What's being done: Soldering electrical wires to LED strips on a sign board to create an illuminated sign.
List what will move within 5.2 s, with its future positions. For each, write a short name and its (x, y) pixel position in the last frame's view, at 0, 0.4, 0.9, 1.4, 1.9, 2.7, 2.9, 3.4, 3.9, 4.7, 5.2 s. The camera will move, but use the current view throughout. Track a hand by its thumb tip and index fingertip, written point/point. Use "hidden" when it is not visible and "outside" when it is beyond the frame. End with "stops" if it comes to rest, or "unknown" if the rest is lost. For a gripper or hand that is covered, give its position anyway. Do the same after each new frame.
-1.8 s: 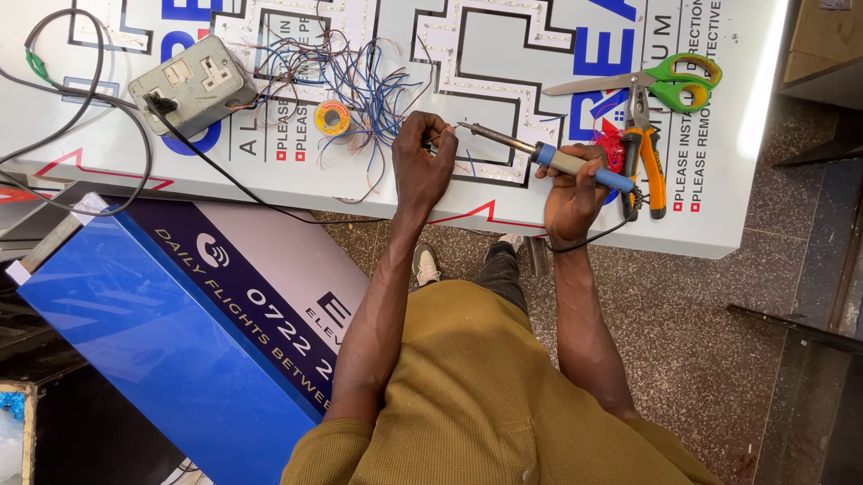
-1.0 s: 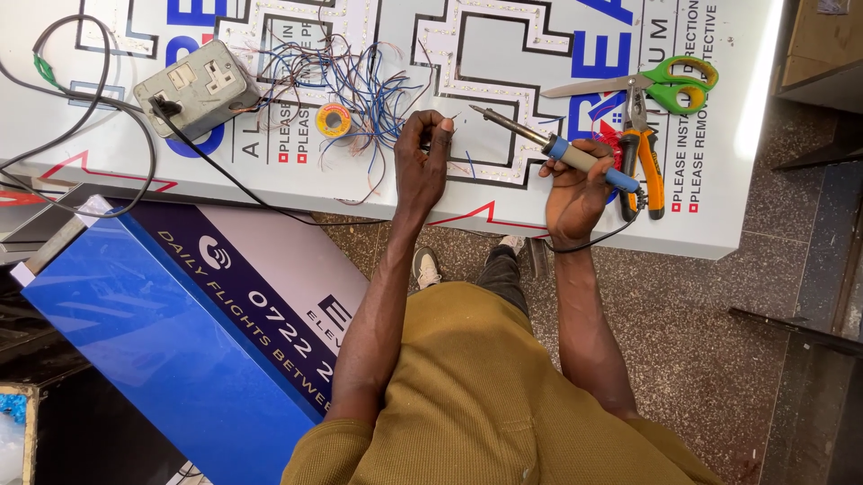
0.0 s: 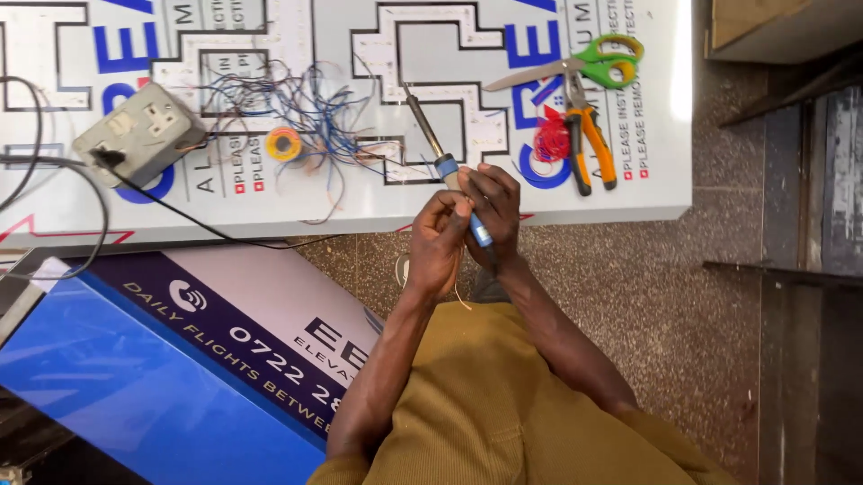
soldering iron with blue and grey handle: (446, 167) (450, 168) (492, 203) (494, 196) (430, 225) (420, 221) (420, 220) (429, 219) (410, 209) (453, 136) (476, 125)
orange-handled pliers: (581, 119) (595, 111) (641, 100) (587, 180) (501, 230) (499, 238) (503, 241) (506, 230) (529, 181) stops
short blue wire piece: (459, 181) (495, 193) (539, 209) (546, 213) (481, 229) (468, 231) (469, 230) (485, 227) (465, 212) hidden hidden
left hand: (463, 207)/(465, 210) (491, 188)/(493, 193) (531, 219)/(530, 225) (543, 216)/(539, 220) (480, 237)/(478, 243) (468, 241)/(469, 245) (469, 240)/(469, 246) (481, 235)/(479, 237) (459, 225)/(459, 228) (373, 147)/(371, 151) (371, 169)/(373, 155)
right hand: (456, 205)/(459, 176) (556, 169)/(589, 125) (654, 131)/(642, 84) (586, 224)/(559, 177) (507, 260)/(480, 214) (500, 262)/(474, 225) (505, 265)/(478, 232) (498, 261)/(484, 219) (516, 200)/(519, 159) (486, 196)/(502, 166) (491, 190)/(509, 168)

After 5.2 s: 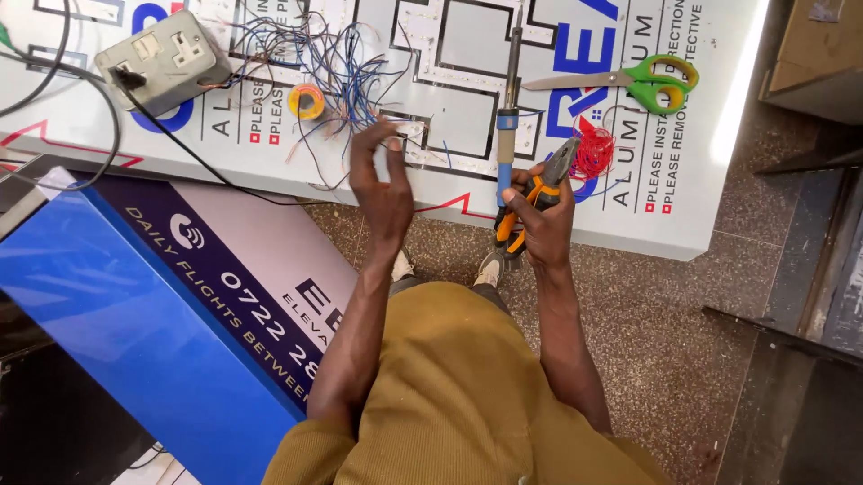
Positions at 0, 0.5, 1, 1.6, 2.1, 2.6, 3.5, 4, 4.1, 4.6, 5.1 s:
soldering iron with blue and grey handle: (507, 120) (494, 129) (499, 123) (496, 127) (575, 127) (623, 153) (645, 155) (572, 121) (558, 117) (538, 133) (549, 127)
orange-handled pliers: (541, 193) (537, 190) (538, 189) (554, 205) (673, 152) stops
short blue wire piece: hidden hidden hidden hidden hidden hidden (538, 188) (461, 163) (459, 162) (414, 153) (425, 128)
left hand: (390, 143)/(395, 129) (307, 138)/(287, 131) (377, 97)/(354, 74) (519, 174)/(522, 175) (583, 184)/(586, 185) (601, 235)/(607, 187) (513, 184)/(529, 180) (473, 185)/(472, 180) (460, 183)/(459, 178) (422, 165)/(420, 164) (418, 138)/(420, 120)
right hand: (507, 190)/(531, 172) (507, 196)/(528, 176) (510, 194)/(529, 175) (535, 206)/(539, 169) (662, 162)/(719, 130) (628, 184)/(603, 162) (645, 189)/(620, 163) (588, 167)/(570, 148) (577, 172)/(555, 149) (537, 180)/(544, 165) (593, 152)/(573, 131)

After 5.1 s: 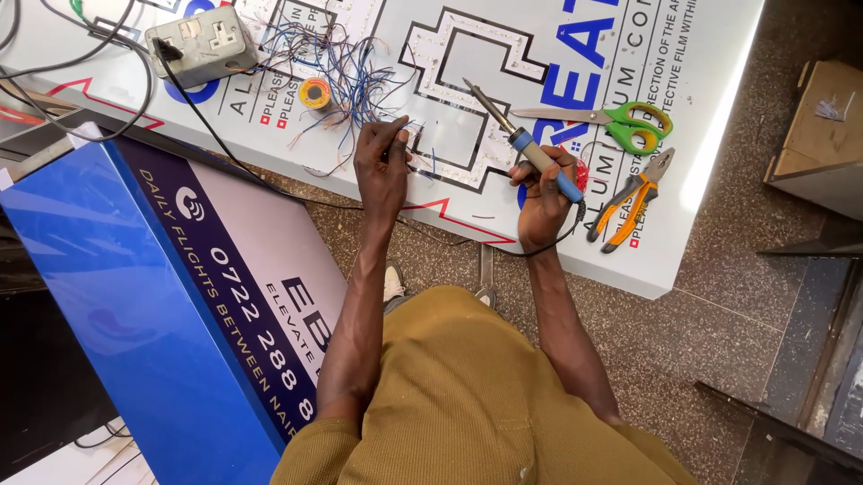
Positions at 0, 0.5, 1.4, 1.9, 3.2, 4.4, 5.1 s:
soldering iron with blue and grey handle: (522, 140) (502, 156) (487, 160) (485, 160) (490, 159) (472, 140) (478, 146)
left hand: (400, 130)/(405, 115) (404, 128)/(405, 126) (407, 132)/(410, 128) (406, 131)/(409, 128) (401, 131)/(405, 130) (302, 65)/(304, 69) (324, 49)/(324, 33)
right hand: (558, 166)/(545, 149) (536, 177)/(527, 162) (520, 178)/(511, 165) (517, 175)/(509, 163) (525, 175)/(516, 162) (499, 164)/(499, 150) (509, 168)/(506, 152)

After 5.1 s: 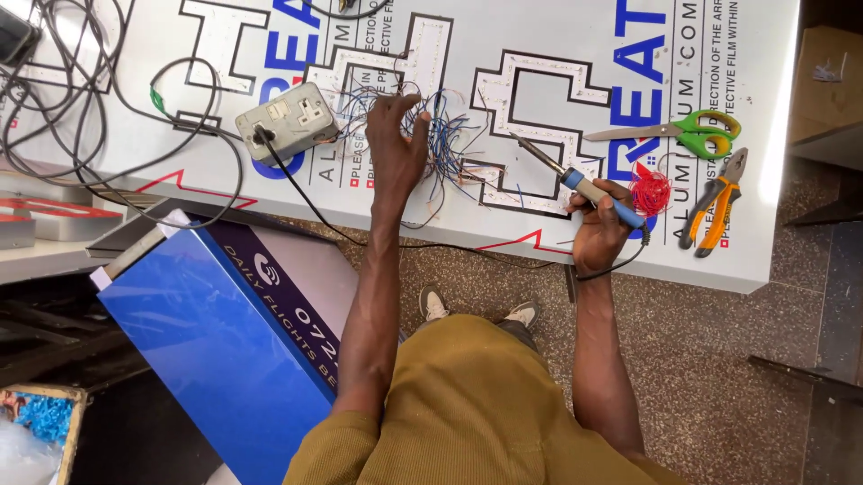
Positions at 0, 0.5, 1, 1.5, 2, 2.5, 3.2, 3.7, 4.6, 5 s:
soldering iron with blue and grey handle: (572, 178) (587, 184) (686, 194) (776, 213) (720, 169) (640, 174) (567, 187) (576, 178) (601, 167) (574, 157)
coil of red wire: (650, 191) (650, 191) (650, 191) (650, 191) (651, 203) (631, 201) stops
thin reddish wire piece: hidden hidden hidden hidden (638, 177) (560, 204) (532, 217) (558, 222) (609, 220) (664, 210)
left hand: (422, 114)/(421, 99) (443, 158)/(451, 151) (593, 201)/(591, 194) (675, 154)/(676, 155) (636, 156)/(633, 156) (555, 189)/(566, 181) (524, 212)/(530, 211) (561, 224)/(561, 226) (602, 221)/(608, 217) (594, 205)/(594, 199)
right hand: (610, 195)/(599, 180) (623, 208)/(613, 189) (699, 237)/(701, 213) (782, 255)/(782, 232) (714, 217)/(716, 192) (619, 216)/(616, 199) (547, 227)/(541, 219) (565, 232)/(572, 193) (618, 221)/(620, 216) (685, 213)/(682, 209)

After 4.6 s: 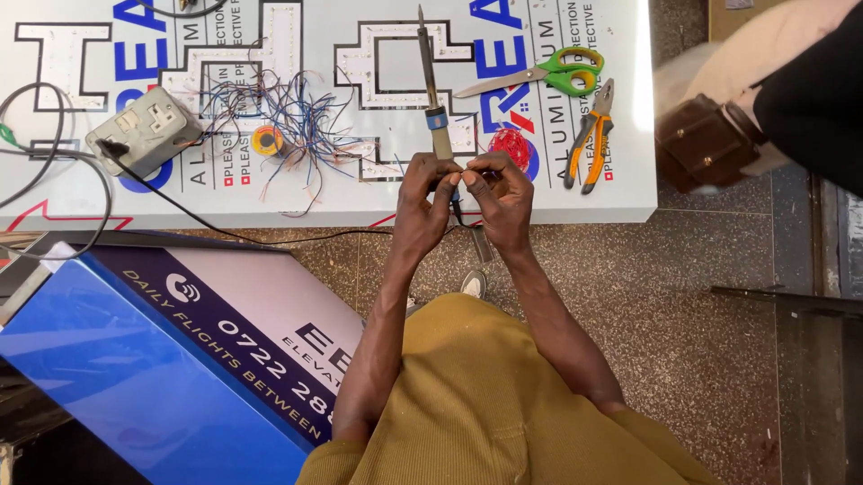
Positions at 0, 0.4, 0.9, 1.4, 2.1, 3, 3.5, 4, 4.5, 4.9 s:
soldering iron with blue and grey handle: (437, 119) (413, 113) (477, 121) (513, 210) (547, 341) (538, 319) (522, 323) stops
orange-handled pliers: (595, 125) (595, 125) (595, 125) (595, 125) (595, 125) (595, 125) (595, 125) (595, 125) (590, 124) (619, 142)
thin reddish wire piece: (461, 171) (517, 152) (490, 182) hidden hidden hidden (516, 296) (538, 268) (522, 259) (508, 251)
left hand: (453, 173)/(459, 169) (446, 159)/(447, 154) (488, 189)/(488, 179) (517, 272)/(524, 259) (547, 364)/(552, 354) (523, 332)/(529, 324) (510, 311)/(515, 297) (528, 268)/(529, 264) (531, 254)/(533, 253) (503, 261)/(506, 256)
right hand: (469, 170)/(472, 165) (534, 151)/(535, 148) (502, 165)/(493, 161) (508, 228)/(509, 237) (524, 330)/(530, 338) (503, 298)/(507, 313) (524, 278)/(514, 268) (536, 269)/(542, 249) (573, 154)/(623, 116) (658, 184)/(635, 132)

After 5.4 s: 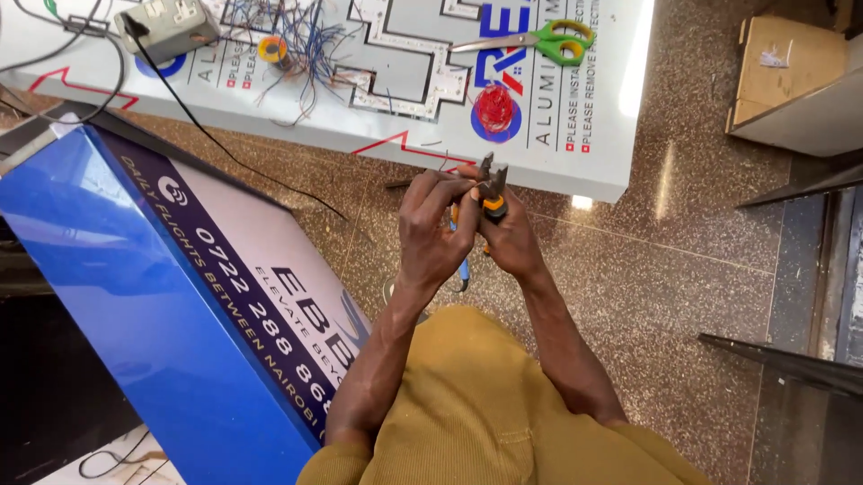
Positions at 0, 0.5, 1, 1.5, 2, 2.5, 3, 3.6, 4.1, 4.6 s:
orange-handled pliers: (492, 202) (480, 223) (473, 223) (458, 228) (449, 221) (459, 221) (467, 215) (475, 186) (484, 180) (456, 195)
thin reddish wire piece: (472, 185) (451, 203) (429, 222) (382, 214) (366, 217) (371, 224) (386, 214) (387, 176) (388, 146) (437, 170)
left hand: (475, 188)/(476, 184) (460, 225)/(459, 230) (432, 227)/(421, 229) (420, 210)/(424, 200) (408, 204)/(413, 196) (420, 209)/(421, 201) (427, 204)/(430, 193) (411, 164)/(422, 165) (381, 156)/(407, 156) (425, 191)/(426, 197)
right hand: (463, 204)/(462, 169) (452, 222)/(452, 195) (449, 221)/(443, 206) (421, 232)/(428, 213) (411, 221)/(412, 183) (427, 211)/(429, 185) (434, 202)/(436, 188) (434, 188)/(452, 175) (460, 187)/(456, 157) (426, 196)/(418, 166)

